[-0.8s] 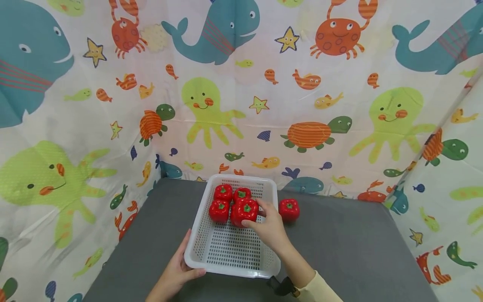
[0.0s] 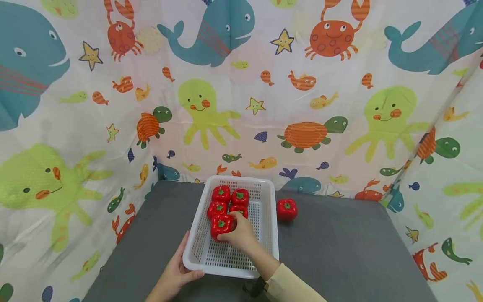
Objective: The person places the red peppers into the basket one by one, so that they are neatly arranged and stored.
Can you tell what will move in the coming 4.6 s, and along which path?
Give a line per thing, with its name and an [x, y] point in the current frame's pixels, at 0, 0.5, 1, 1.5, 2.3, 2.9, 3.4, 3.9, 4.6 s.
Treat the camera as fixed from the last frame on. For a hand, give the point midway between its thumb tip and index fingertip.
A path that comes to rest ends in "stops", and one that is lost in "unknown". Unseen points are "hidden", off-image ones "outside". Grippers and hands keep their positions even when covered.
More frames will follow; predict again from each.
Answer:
red bell pepper: [222, 226] [215, 230] stops
right hand: [226, 223] [219, 227] [217, 227] [221, 228] [254, 215] [296, 199] [290, 203] [293, 204] [295, 198]

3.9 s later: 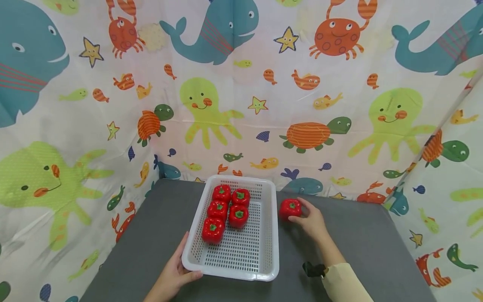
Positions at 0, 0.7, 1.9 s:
red bell pepper: [291, 210] [292, 203] [238, 229]
right hand: [294, 205] [296, 199] [241, 226]

